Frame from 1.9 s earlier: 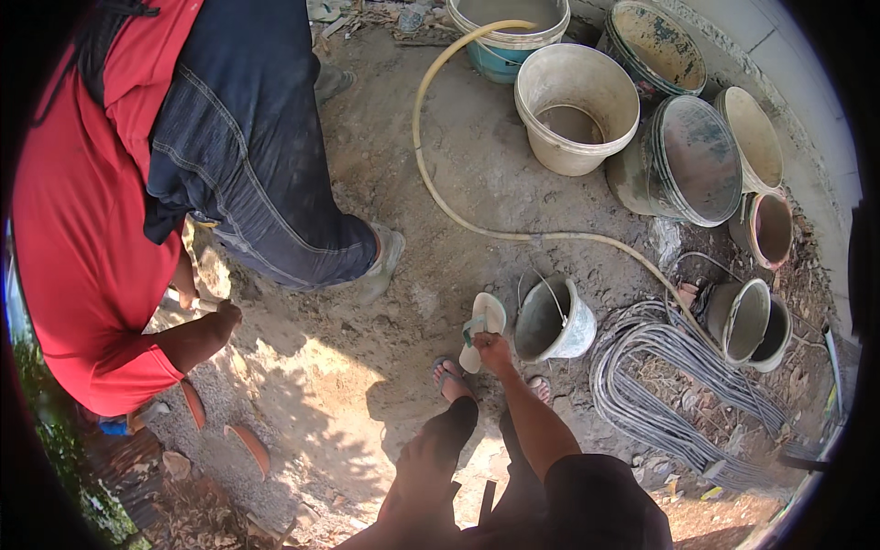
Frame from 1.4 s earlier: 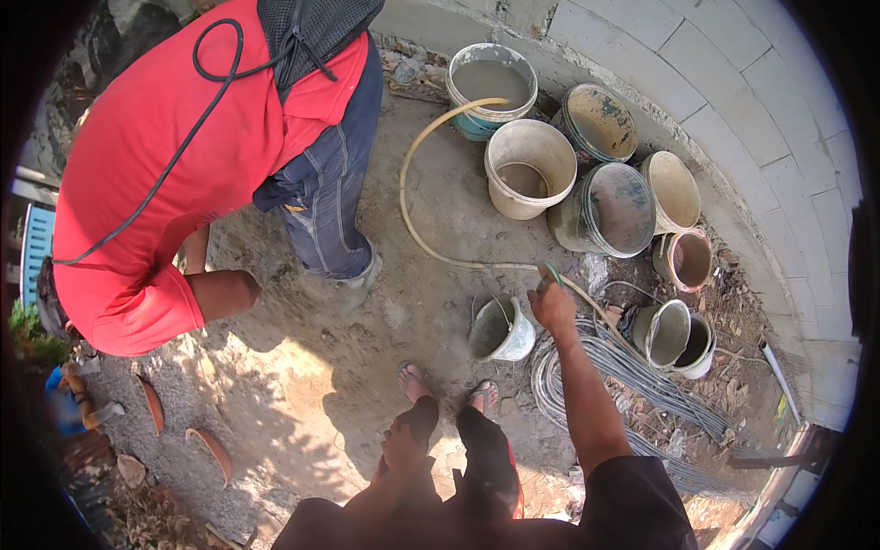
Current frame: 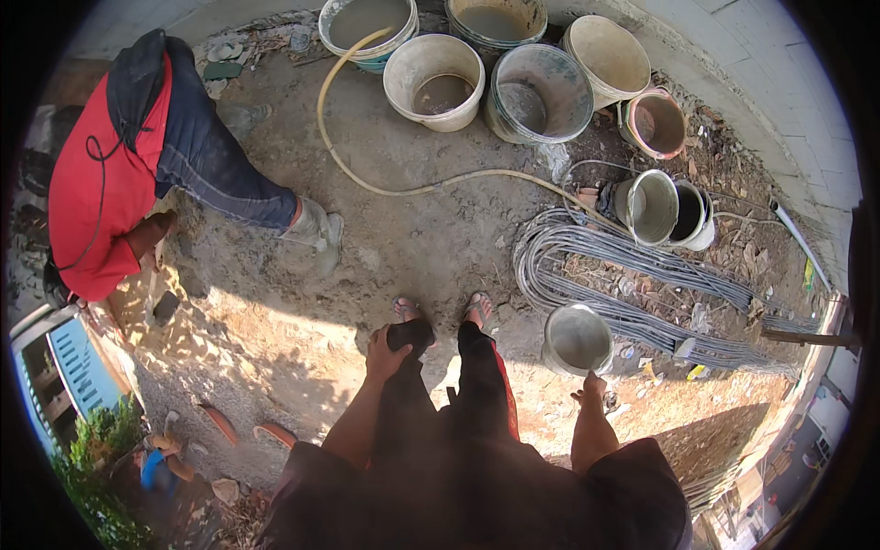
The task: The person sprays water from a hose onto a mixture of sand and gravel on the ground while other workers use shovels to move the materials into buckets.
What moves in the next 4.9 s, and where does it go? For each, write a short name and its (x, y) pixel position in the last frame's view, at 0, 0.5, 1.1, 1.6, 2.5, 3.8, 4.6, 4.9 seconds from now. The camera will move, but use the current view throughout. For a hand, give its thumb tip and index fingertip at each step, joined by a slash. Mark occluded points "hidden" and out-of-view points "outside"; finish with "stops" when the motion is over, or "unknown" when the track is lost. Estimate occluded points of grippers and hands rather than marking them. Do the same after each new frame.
small white cement-stained pail with wire handle: (576, 341) (556, 441) stops
yellow water hose: (399, 192) (399, 192) (325, 123) (333, 127) (400, 288) (299, 216) (274, 203) (279, 215)
left hand: (410, 347)/(388, 326) (384, 320)/(380, 314) (451, 419)/(455, 422) (493, 422)/(487, 426) (417, 388)/(450, 377) (260, 309)/(297, 305) (254, 285)/(286, 279) (259, 293)/(294, 290)
right hand: (591, 370)/(592, 376) (557, 223)/(552, 223) (379, 35)/(385, 41) (381, 46)/(384, 50) (267, 282)/(266, 274) (191, 219)/(197, 219) (150, 222)/(157, 221) (160, 260)/(167, 262)

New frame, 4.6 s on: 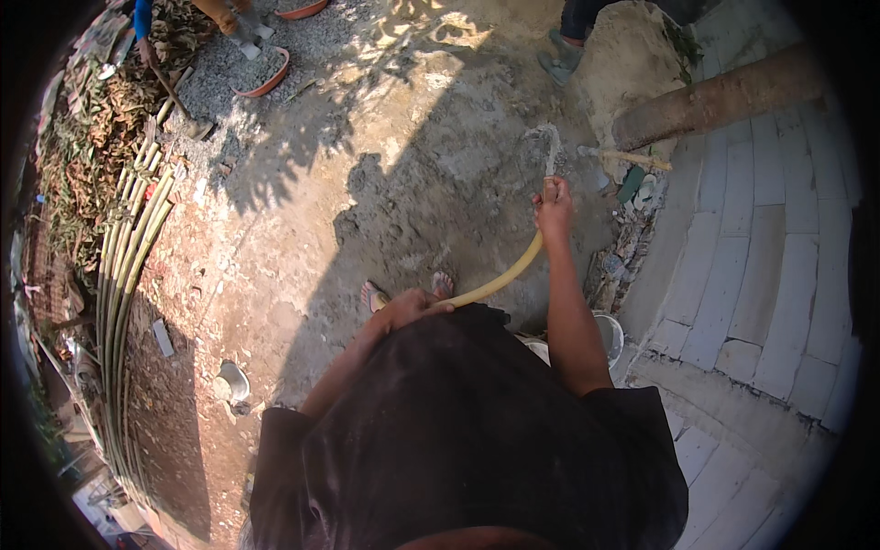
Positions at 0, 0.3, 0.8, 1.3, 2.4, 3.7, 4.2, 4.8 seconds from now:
yellow water hose: (492, 286) (484, 283) (510, 286) (501, 283) (459, 284) (496, 290) (489, 286) (494, 272)
left hand: (448, 309)/(440, 313) (443, 315)/(431, 321) (461, 308)/(452, 313) (458, 310)/(451, 315) (429, 320)/(425, 328) (448, 317)/(435, 323) (439, 318)/(432, 324) (448, 308)/(437, 319)
right hand: (547, 183)/(543, 182) (510, 170)/(504, 171) (579, 206)/(574, 204) (564, 184)/(561, 182) (434, 173)/(430, 175) (524, 192)/(518, 193) (525, 195)/(522, 195) (548, 172)/(546, 170)

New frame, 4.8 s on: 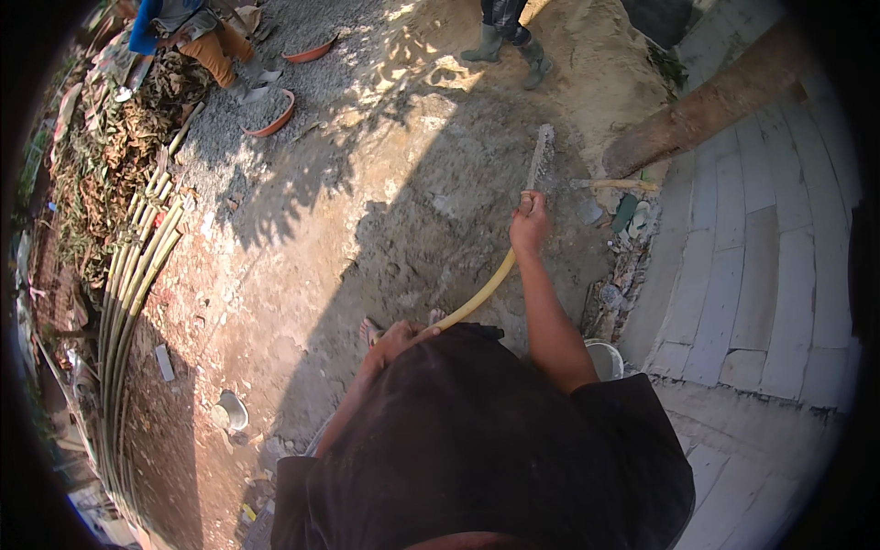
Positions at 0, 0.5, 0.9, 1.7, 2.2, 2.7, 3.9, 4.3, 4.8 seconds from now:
yellow water hose: (480, 297) (486, 307) (477, 331) (466, 304) (470, 296) (465, 306) (461, 345) (395, 368) (374, 394)
left hand: (436, 332)/(426, 345) (433, 332)/(425, 340) (429, 342)/(417, 352) (428, 336)/(420, 346) (430, 331)/(421, 343) (426, 337)/(421, 346) (410, 351)/(394, 356) (349, 373)/(350, 374) (332, 390)/(334, 392)
right hand: (529, 199)/(528, 197) (547, 231)/(543, 232) (508, 261)/(503, 263) (504, 200)/(501, 201) (499, 186)/(495, 187) (458, 196)/(454, 197) (503, 264)/(500, 265) (424, 279)/(420, 279) (401, 300)/(399, 299)

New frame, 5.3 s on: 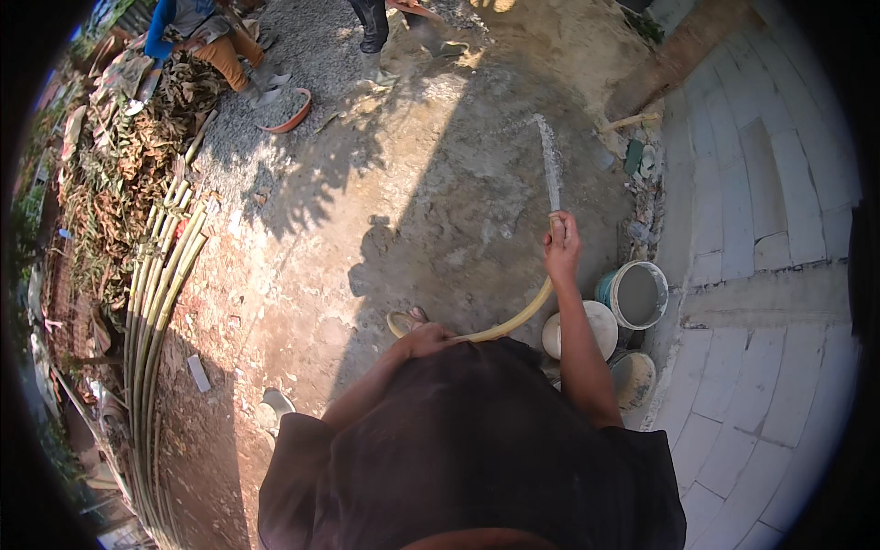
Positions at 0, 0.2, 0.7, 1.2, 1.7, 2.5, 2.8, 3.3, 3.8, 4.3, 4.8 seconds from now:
yellow water hose: (512, 323) (532, 332) (533, 334) (507, 326) (477, 324) (471, 321) (489, 323) (520, 318) (527, 315) (537, 320) (492, 324)
left hand: (459, 341)/(455, 344) (481, 351)/(476, 351) (491, 371)/(484, 377) (459, 358)/(451, 359) (424, 347)/(425, 352) (428, 348)/(428, 351) (441, 350)/(439, 354) (473, 347)/(466, 353) (484, 346)/(474, 351) (502, 351)/(489, 357) (448, 344)/(445, 349)
right hand: (561, 221)/(554, 217) (574, 228)/(568, 224) (563, 228)/(556, 224) (554, 221)/(548, 217) (534, 223)/(529, 219) (514, 214)/(509, 209) (550, 224)/(545, 220) (576, 214)/(573, 209) (573, 207)/(566, 203) (576, 207)/(571, 202) (492, 214)/(488, 214)

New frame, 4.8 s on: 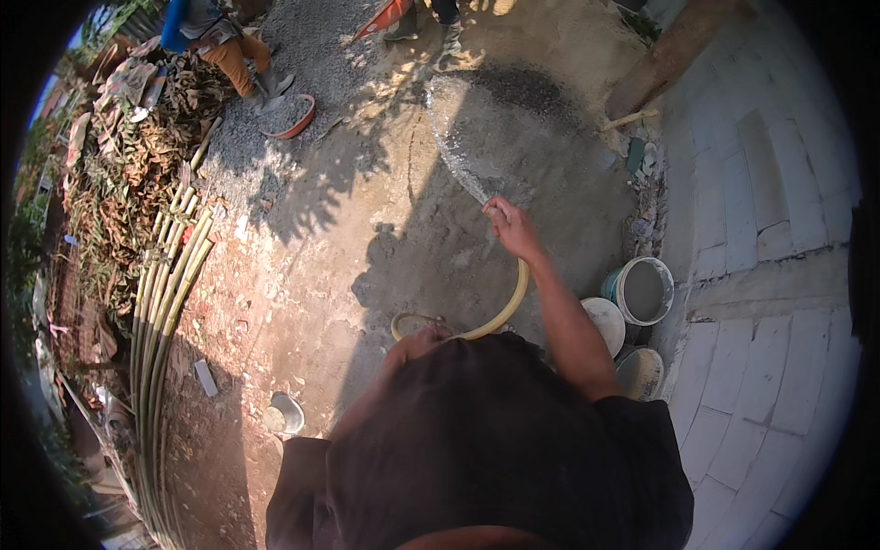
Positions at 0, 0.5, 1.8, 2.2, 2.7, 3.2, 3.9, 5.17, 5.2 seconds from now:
yellow water hose: (500, 319) (471, 324) (481, 353) (483, 337) (485, 330) (476, 319) (486, 323) (525, 421) (526, 424)
left hand: (457, 339)/(454, 345) (432, 337)/(425, 344) (437, 342)/(426, 349) (437, 340)/(429, 344) (438, 339)/(433, 345) (438, 336)/(432, 343) (442, 337)/(440, 339) (508, 402)/(489, 391) (512, 406)/(493, 393)
right hand: (498, 210)/(494, 210) (478, 212)/(472, 213) (544, 276)/(540, 276) (563, 257)/(561, 255) (562, 243)/(559, 238) (533, 213)/(528, 209) (554, 224)/(550, 218) (579, 437)/(583, 436) (579, 439)/(583, 438)

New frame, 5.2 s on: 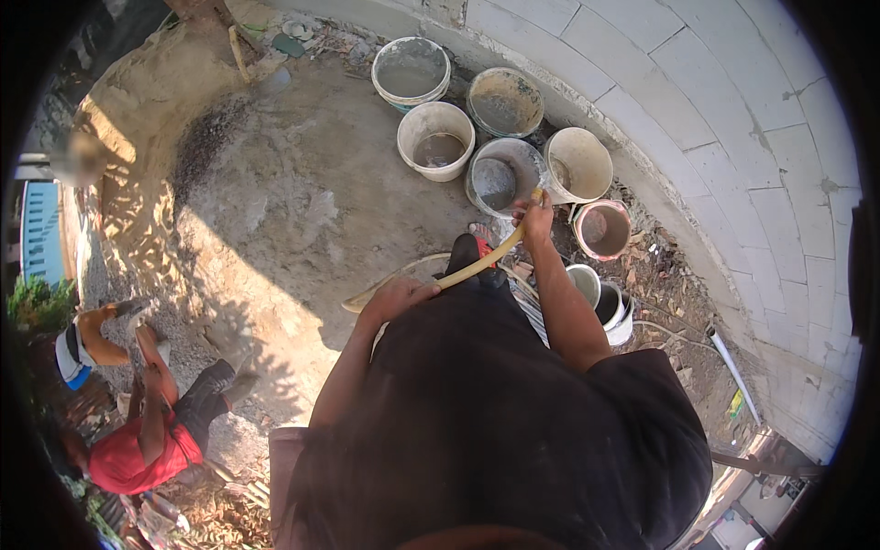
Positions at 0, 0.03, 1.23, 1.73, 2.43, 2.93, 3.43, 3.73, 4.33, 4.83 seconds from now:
yellow water hose: (481, 264) (485, 262) (481, 209) (477, 193) (502, 177) (491, 176) (502, 149) (499, 145) (503, 134) (503, 131)
left hand: (437, 289)/(425, 300) (444, 285)/(429, 296) (409, 256)/(409, 268) (395, 252)/(399, 267) (434, 231)/(435, 235) (432, 238)/(429, 231) (435, 234)/(432, 233) (438, 239)/(434, 236) (432, 225)/(436, 242) (431, 226)/(434, 243)
right hand: (534, 199)/(537, 191) (536, 198)/(541, 191) (530, 119)/(525, 116) (517, 111)/(514, 114) (525, 93)/(521, 102) (514, 91)/(511, 103) (514, 98)/(510, 102) (508, 99)/(505, 103) stops

